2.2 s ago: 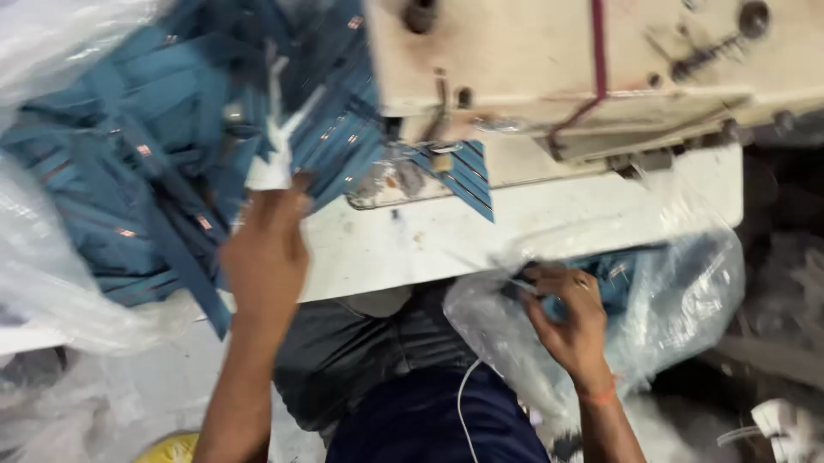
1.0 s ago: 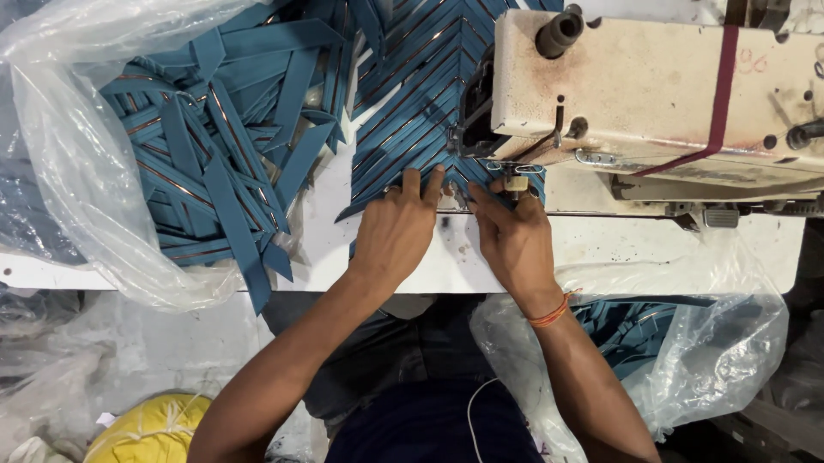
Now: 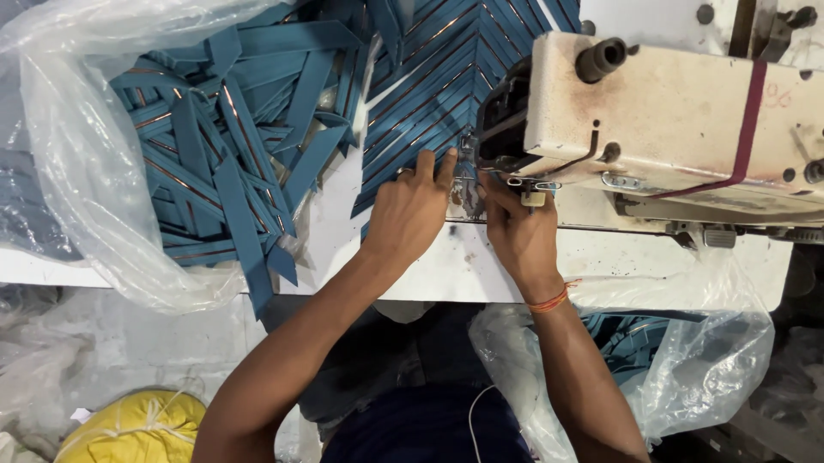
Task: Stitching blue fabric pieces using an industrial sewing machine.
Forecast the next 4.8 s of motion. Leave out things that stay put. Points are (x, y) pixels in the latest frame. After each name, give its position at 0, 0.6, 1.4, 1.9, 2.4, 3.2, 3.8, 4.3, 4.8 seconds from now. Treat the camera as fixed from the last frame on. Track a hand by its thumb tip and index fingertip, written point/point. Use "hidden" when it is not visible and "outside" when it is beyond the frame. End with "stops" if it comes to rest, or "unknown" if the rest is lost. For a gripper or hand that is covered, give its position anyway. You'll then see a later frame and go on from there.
chain of stitched blue strips: (448, 80) (436, 103) (436, 103) (436, 103) (453, 80) (449, 79) (455, 68) (431, 124) (431, 124)
blue fabric strip: (402, 175) (388, 203) hidden hidden hidden hidden hidden hidden hidden
blue fabric strip: (502, 183) (499, 211) (499, 211) hidden hidden hidden hidden hidden hidden
blue fabric strip: hidden (267, 143) (421, 212) (394, 205) (402, 200) (400, 196) (405, 181) (397, 206) (397, 206)
blue fabric strip: hidden hidden (598, 330) (509, 195) (507, 188) (506, 185) (517, 178) (507, 211) (507, 211)
blue fabric strip: (243, 237) (243, 237) (243, 237) (243, 237) (243, 237) (243, 237) (243, 237) (236, 258) (300, 279)
left hand: (427, 190)/(448, 150) (309, 177)/(286, 135) (411, 221)/(424, 193) (435, 201)/(448, 168) (439, 203)/(448, 163) (440, 191)/(451, 151) (448, 172)/(456, 130) (230, 333)/(267, 282) (301, 292)/(337, 272)
right hand: (488, 195)/(481, 174) (616, 307)/(629, 311) (590, 347)/(583, 342) (495, 191)/(489, 179) (494, 206)/(478, 179) (490, 198)/(478, 168) (499, 186)/(488, 161) (605, 276)/(610, 264) (572, 334)/(567, 323)

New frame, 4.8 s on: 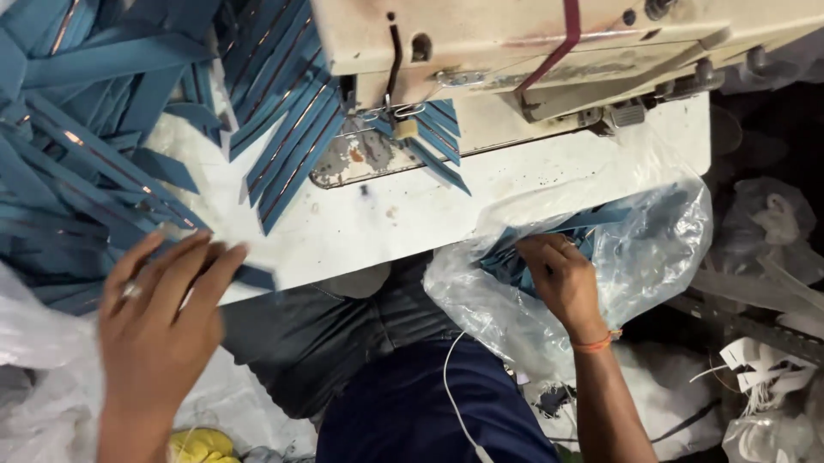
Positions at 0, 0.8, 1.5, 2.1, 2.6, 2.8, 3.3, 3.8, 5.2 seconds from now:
chain of stitched blue strips: (290, 90) (290, 90) (289, 32) (294, 33) (299, 28) (292, 73) (292, 73) (292, 73) (254, 31)
blue fabric strip: (212, 264) (294, 187) (302, 170) (297, 164) (293, 158) (309, 172) (309, 172) hidden hidden
blue fabric strip: (534, 238) (430, 165) (408, 130) (400, 131) (412, 127) (420, 160) (420, 160) (420, 160) hidden
blue fabric strip: hidden hidden hidden hidden hidden hidden (205, 223) (280, 214) (300, 174)
blue fabric strip: hidden hidden hidden hidden hidden hidden (542, 262) (546, 247) (402, 133)
left hand: (213, 275)/(243, 246) (340, 170)/(342, 135) (341, 159)/(345, 118) (340, 154)/(343, 111) (340, 139)/(341, 93) (282, 160)/(268, 138) (243, 187)/(245, 188) (318, 193)/(315, 172) (333, 154)/(330, 116)
right hand: (526, 256)/(519, 246) (447, 179)/(435, 159) (392, 151)/(374, 122) (378, 131)/(379, 117) (382, 121)/(398, 113) (455, 155)/(470, 136) (532, 272)/(528, 257) (549, 255)/(540, 246) (370, 142)/(361, 124)

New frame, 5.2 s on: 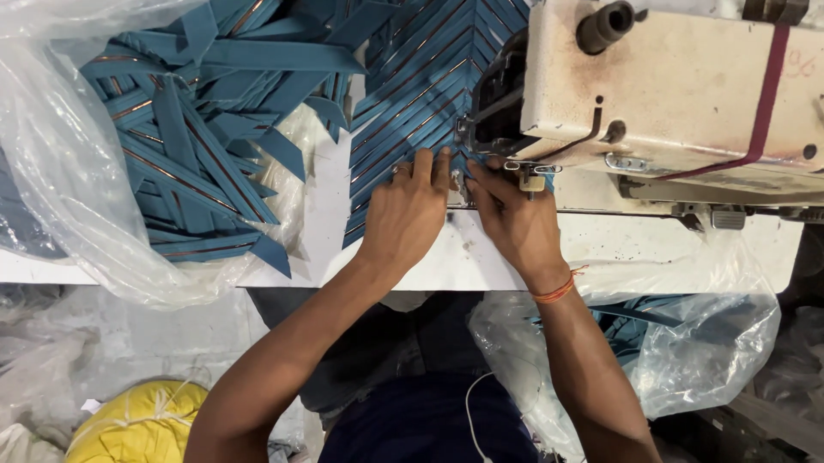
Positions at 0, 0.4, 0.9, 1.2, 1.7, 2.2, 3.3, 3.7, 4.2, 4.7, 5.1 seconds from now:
chain of stitched blue strips: (435, 80) (433, 82) (436, 121) (436, 121) (436, 121) (441, 101) (436, 84) (428, 133) (428, 133) (428, 133) (435, 117)
blue fabric strip: (390, 195) (390, 190) (411, 157) (378, 192) hidden hidden hidden hidden hidden hidden hidden
blue fabric strip: (505, 183) (498, 187) (511, 193) (510, 205) (510, 205) hidden hidden hidden hidden hidden hidden
blue fabric strip: hidden hidden hidden (180, 182) (384, 227) (385, 213) (390, 191) (388, 205) (388, 205) hidden hidden
blue fabric strip: hidden hidden hidden (619, 318) (579, 325) (509, 203) (516, 188) (515, 220) (515, 220) (515, 220) hidden
blue fabric strip: hidden hidden hidden hidden hidden hidden hidden hidden (348, 152) (380, 229) (393, 223)
blue fabric strip: hidden hidden hidden hidden hidden hidden hidden hidden (604, 361) (660, 348) (529, 263)
left hand: (431, 187)/(439, 150) (438, 180)/(441, 142) (409, 182)/(428, 150) (194, 233)/(218, 204) (433, 230)/(433, 198) (437, 201)/(443, 169) (435, 182)/(446, 142) (363, 134)/(364, 110) (367, 163)/(380, 143) (410, 222)/(437, 198) (428, 216)/(446, 182)
right hand: (474, 186)/(472, 167) (473, 177)/(477, 160) (522, 200)/(535, 181) (616, 322)/(617, 303) (611, 370)/(601, 331) (483, 216)/(485, 187) (486, 190)/(488, 171) (576, 252)/(589, 232) (575, 345)/(570, 330) (632, 338)/(634, 328) (495, 211)/(482, 188)

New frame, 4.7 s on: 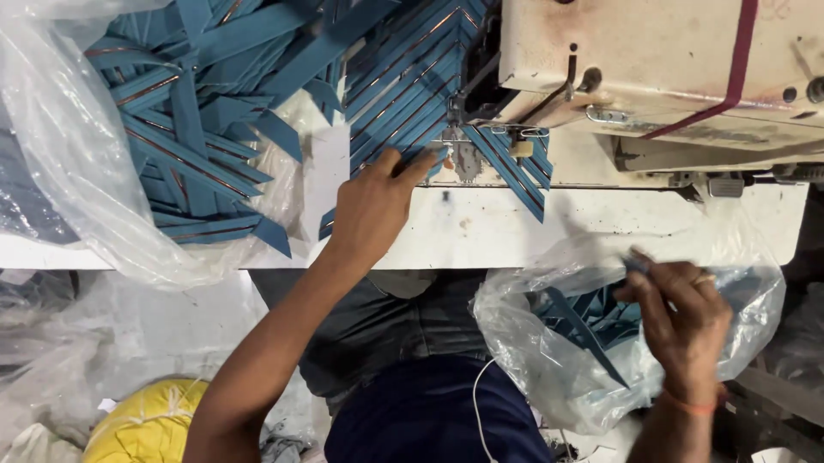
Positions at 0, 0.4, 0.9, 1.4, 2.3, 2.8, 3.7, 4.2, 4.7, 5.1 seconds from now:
chain of stitched blue strips: (418, 71) (426, 59) (428, 55) (418, 42) (439, 92) (439, 92) (438, 68) (428, 57) (409, 75) (409, 75)
blue fabric strip: (380, 186) (392, 182) (390, 175) (387, 159) (379, 173) hidden hidden hidden hidden hidden
blue fabric strip: (640, 266) (511, 174) (507, 166) (502, 152) (516, 171) (516, 171) hidden hidden hidden hidden
blue fabric strip: (328, 49) (328, 49) (328, 49) (328, 49) (309, 56) (417, 168) (402, 172) (390, 156) (347, 183) (347, 183)
blue fabric strip: hidden hidden hidden hidden (586, 309) (537, 214) (518, 183) (511, 167) (489, 165) (493, 187)
left hand: (408, 179)/(433, 155) (425, 175)/(441, 140) (435, 168)/(443, 136) (429, 152)/(436, 118) (325, 80)/(312, 35) (412, 184)/(434, 141) (427, 181)/(449, 139) (425, 164)/(445, 121) (381, 127)/(395, 88) (334, 119)/(341, 103)
right hand: (623, 285)/(625, 276) (488, 167)/(475, 142) (471, 167)/(472, 138) (471, 155)/(469, 127) (584, 297)/(592, 283) (557, 246)/(548, 218) (482, 174)/(478, 144) (486, 161)/(476, 138) (511, 179)/(528, 170) (597, 316)/(602, 300)

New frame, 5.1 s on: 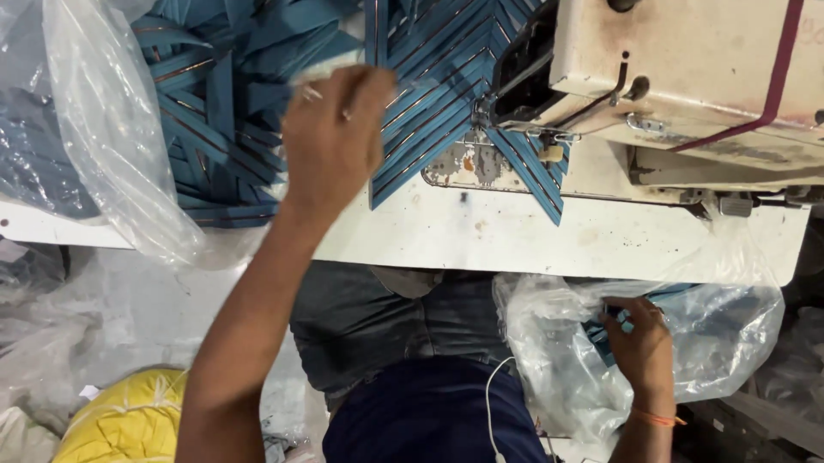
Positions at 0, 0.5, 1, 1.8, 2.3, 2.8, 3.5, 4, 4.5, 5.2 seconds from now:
chain of stitched blue strips: (457, 71) (457, 71) (457, 71) (463, 37) (463, 41) (464, 42) (466, 65) (466, 65) (466, 65) (479, 66)
blue fabric strip: (354, 96) (394, 191) (404, 173) (410, 166) (408, 163) (411, 153) (423, 132) hidden hidden hidden
blue fabric strip: (612, 315) (636, 311) (665, 307) (516, 157) (518, 154) (518, 152) (534, 183) (534, 183) (534, 183) hidden
blue fabric strip: hidden hidden hidden hidden hidden hidden (344, 27) (462, 138) (432, 199) (421, 182)
blue fabric strip: hidden hidden hidden hidden hidden hidden hidden (594, 312) (628, 274) (547, 196)
left hand: (376, 97)/(386, 81) (446, 184)/(447, 146) (460, 182)/(463, 145) (467, 157)/(467, 123) (457, 150)/(464, 120) (463, 142)/(468, 110) (374, 47)/(371, 36) (473, 153)/(483, 125) (474, 189)/(480, 169) (470, 162)/(479, 132)
right hand: (606, 316)/(613, 300) (584, 323)/(586, 311) (671, 334)/(664, 310) (500, 164)/(499, 135) (492, 157)/(494, 129) (496, 152)/(501, 125) (570, 191)/(584, 170) (576, 308)/(590, 304) (626, 286)/(636, 264) (509, 174)/(512, 145)

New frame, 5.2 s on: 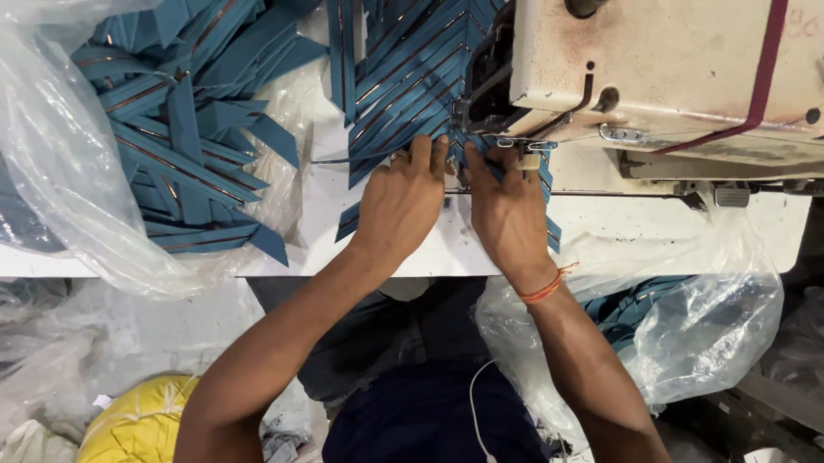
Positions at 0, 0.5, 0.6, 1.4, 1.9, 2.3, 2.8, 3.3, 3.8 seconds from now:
chain of stitched blue strips: (425, 67) (430, 61) (430, 59) (423, 89) (423, 89) (423, 89) (423, 89) (429, 69) (427, 66)
blue fabric strip: (341, 58) (341, 58) (341, 58) (328, 49) (362, 152) (369, 151) (381, 195) (382, 191) (384, 180)
blue fabric strip: hidden hidden hidden hidden (588, 303) (617, 314) (504, 191) (500, 179) (499, 175)
left hand: (430, 167)/(437, 135) (432, 155)/(433, 121) (429, 153)/(433, 116) (345, 55)/(299, 41) (377, 200)/(387, 211) (409, 180)/(424, 168) (420, 180)/(433, 149) (427, 176)/(435, 143) (430, 165)/(435, 131)
right hand: (472, 177)/(472, 146) (468, 168)/(468, 134) (468, 164)/(468, 134) (628, 285)/(626, 269) (563, 299)/(573, 296) (611, 312)/(633, 312) (497, 214)/(493, 186) (476, 192)/(477, 169) (478, 181)/(477, 157)

